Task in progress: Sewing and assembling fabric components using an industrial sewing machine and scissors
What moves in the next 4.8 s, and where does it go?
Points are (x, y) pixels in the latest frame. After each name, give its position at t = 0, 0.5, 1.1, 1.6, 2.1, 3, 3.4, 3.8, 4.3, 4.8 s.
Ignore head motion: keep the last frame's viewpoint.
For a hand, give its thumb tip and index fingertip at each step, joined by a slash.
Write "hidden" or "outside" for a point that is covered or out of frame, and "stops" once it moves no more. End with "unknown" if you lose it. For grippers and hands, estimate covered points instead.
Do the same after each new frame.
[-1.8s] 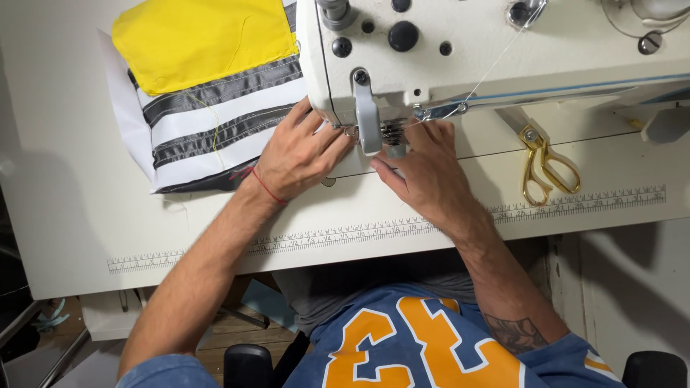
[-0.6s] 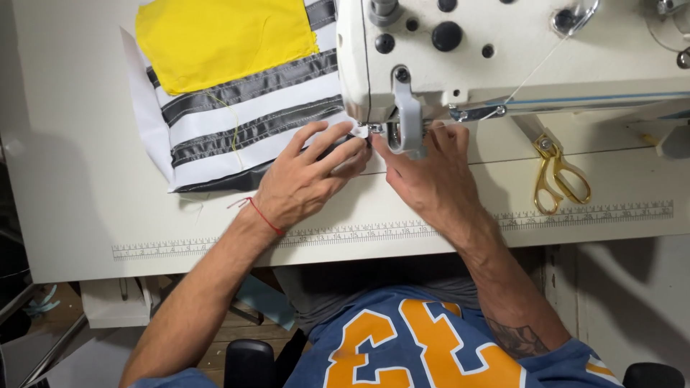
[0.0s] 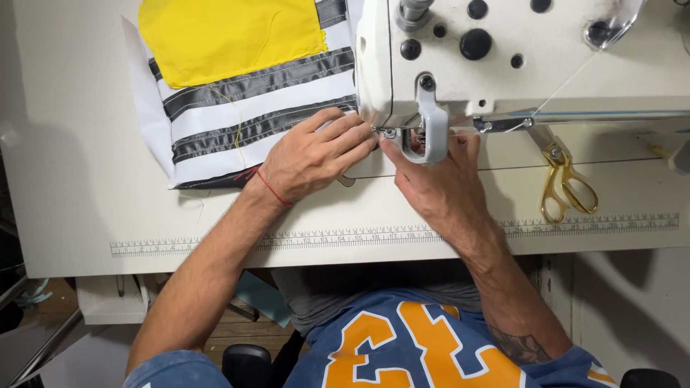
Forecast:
black-and-white striped fabric panel with yellow pocket: (250, 84) (250, 81) (246, 75) (244, 72) (248, 67) (246, 64) (245, 64) (241, 65) (245, 67) (272, 170)
left hand: (367, 146)/(371, 140) (363, 141)/(371, 136) (360, 135)/(369, 128) (365, 132)/(367, 125) (365, 127)/(366, 120) (356, 113)/(361, 117) (361, 119)/(361, 112) (351, 129)/(355, 100) (258, 145)/(240, 114) (342, 266)/(307, 244)
right hand: (404, 161)/(385, 138) (405, 160)/(385, 137) (404, 154)/(388, 133) (398, 150)/(398, 132) (423, 148)/(428, 117) (433, 131)/(473, 119) (437, 122)/(482, 138) (422, 129)/(435, 114) (413, 199)/(411, 177) (407, 235)/(402, 204)

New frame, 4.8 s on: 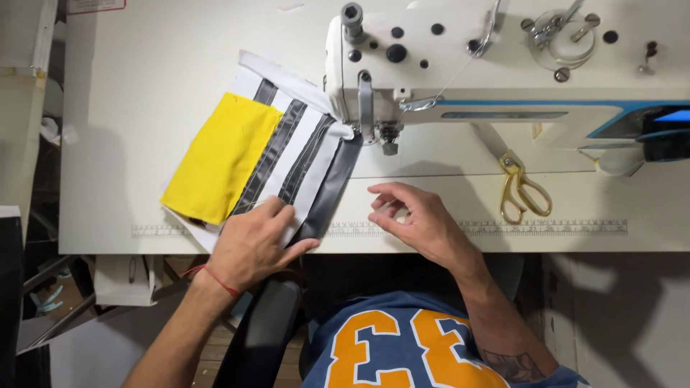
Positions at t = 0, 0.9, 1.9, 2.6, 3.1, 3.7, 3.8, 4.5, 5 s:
black-and-white striped fabric panel with yellow pocket: (267, 160) (281, 191) (291, 211) (291, 211) (291, 212) (311, 221) (310, 221) (307, 218) (304, 214)
left hand: (319, 245)/(292, 225) (324, 282)/(305, 280) (355, 130)/(342, 132) (355, 129)/(340, 133) (352, 123)/(339, 127) (351, 123)/(338, 130) (352, 122)/(338, 128) (351, 144)/(355, 138) (350, 152)/(357, 134)
right hand: (373, 217)/(371, 192) (363, 241)/(363, 209) (354, 231)/(369, 246) (369, 217)/(371, 231) (355, 227)/(367, 180) (372, 227)/(377, 173) (363, 213)/(371, 171) (358, 165)/(358, 144) (350, 176)/(360, 145)

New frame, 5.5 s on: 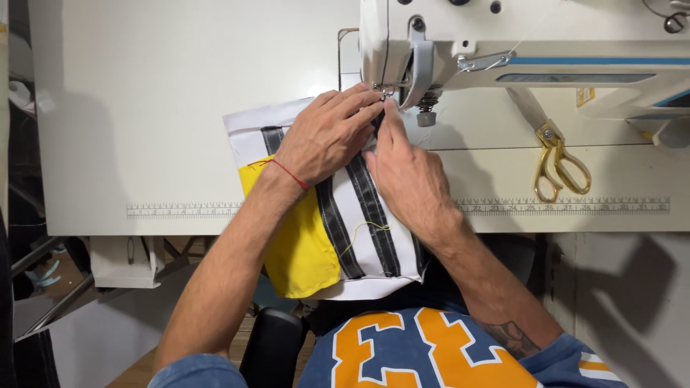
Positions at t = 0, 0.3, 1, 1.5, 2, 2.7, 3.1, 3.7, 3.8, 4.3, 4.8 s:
black-and-white striped fabric panel with yellow pocket: (323, 198) (321, 198) (309, 196) (300, 194) (298, 185) (300, 186) (304, 181) (304, 180) (304, 180) (305, 174) (306, 159)
left hand: (375, 124)/(386, 106) (373, 124)/(385, 106) (366, 136)/(380, 112) (374, 138)/(374, 110) (374, 137)/(375, 112) (374, 138)/(378, 111) (376, 131)/(378, 105) (378, 150)/(378, 129) (376, 149)/(377, 134) (379, 149)/(376, 130) (380, 131)/(379, 111)
right hand: (365, 155)/(386, 117) (362, 157)/(385, 117) (386, 218)/(397, 211) (375, 246)/(373, 247) (363, 253)/(381, 273) (365, 256)/(389, 252) (374, 251)/(394, 236) (372, 255)/(393, 229) (372, 256)/(391, 226) (374, 254)/(388, 223) (379, 242)/(389, 203)

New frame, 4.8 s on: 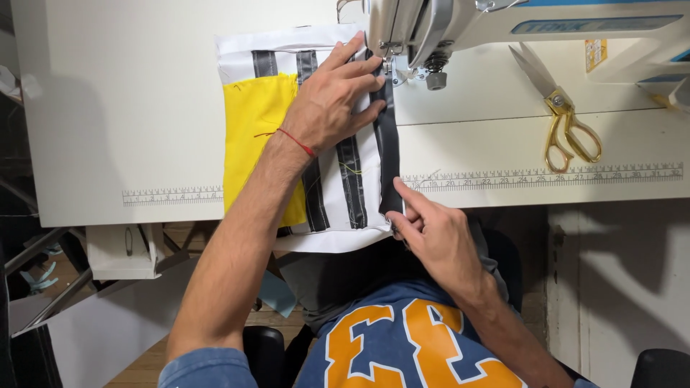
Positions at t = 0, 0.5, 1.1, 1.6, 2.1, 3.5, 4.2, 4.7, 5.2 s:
black-and-white striped fabric panel with yellow pocket: (308, 138) (305, 132) (308, 137) (307, 136) (309, 136) (304, 133) (305, 127) (305, 115) (303, 101)
left hand: (384, 106)/(382, 85) (388, 118)/(382, 122) (387, 228)/(390, 216) (387, 231)/(390, 218) (389, 234)/(392, 220) (358, 165)/(380, 161) (365, 163)/(382, 142) (366, 151)/(384, 132) (365, 135)/(380, 112)
right hand: (387, 221)/(395, 180) (388, 215)/(397, 190) (403, 231)/(403, 220) (405, 218)/(391, 218) (400, 220)/(391, 221) (390, 173)/(384, 147) (388, 171)/(386, 147) (387, 160)/(390, 138) (391, 149)/(392, 122)

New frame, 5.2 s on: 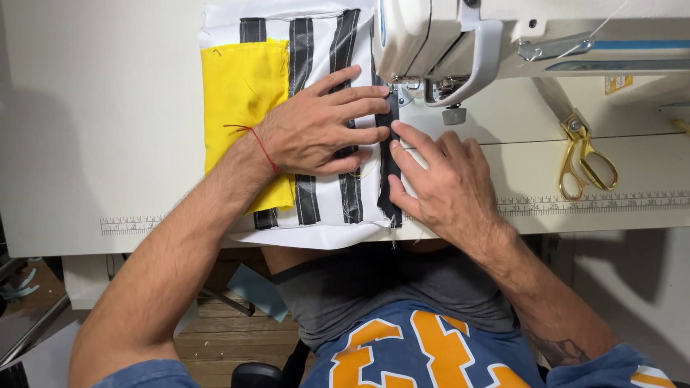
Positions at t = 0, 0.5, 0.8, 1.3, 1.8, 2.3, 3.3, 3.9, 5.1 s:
black-and-white striped fabric panel with yellow pocket: (300, 121) (298, 111) (299, 110) (296, 98) (293, 82) (290, 63) (304, 64) (310, 72) (314, 75)
left hand: (368, 159)/(385, 134) (371, 131)/(383, 117) (395, 100)/(390, 54) (399, 92)/(394, 57) (393, 99)/(390, 53) (395, 94)/(397, 29) (401, 169)/(401, 160) (395, 170)/(398, 165) (409, 169)/(408, 162)
right hand: (396, 172)/(398, 144) (395, 164)/(397, 135) (396, 163)/(397, 133) (394, 154)/(397, 123) (389, 143)/(398, 112) (385, 141)/(399, 95) (418, 176)/(410, 163) (421, 177)/(416, 162) (423, 183)/(418, 178)

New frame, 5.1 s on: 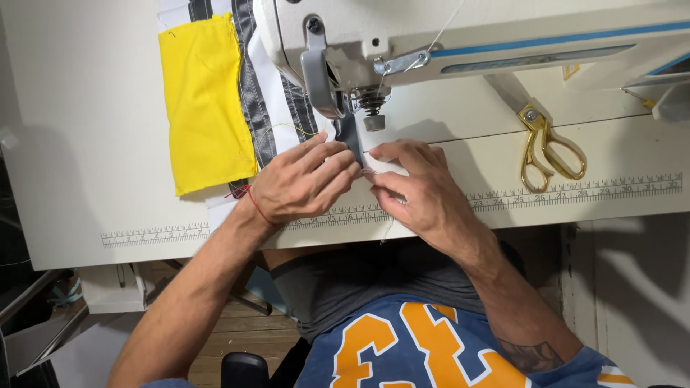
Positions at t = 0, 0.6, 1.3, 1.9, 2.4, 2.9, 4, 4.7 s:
black-and-white striped fabric panel with yellow pocket: (252, 97) (251, 98) (249, 97) (244, 101) (241, 95) (240, 85) (235, 67) (233, 58)
left hand: (355, 177)/(354, 169) (354, 179)/(355, 175) (351, 177)/(357, 179) (349, 183)/(356, 177) (342, 174)/(351, 174) (341, 169)/(352, 167) (342, 155)/(351, 147) (341, 148)/(352, 142)
right hand: (374, 188)/(370, 183) (382, 187)/(378, 176) (368, 184)/(361, 170) (357, 187)/(365, 184) (360, 191)/(357, 174) (356, 190)/(360, 170) (339, 194)/(357, 154) (341, 194)/(354, 151)

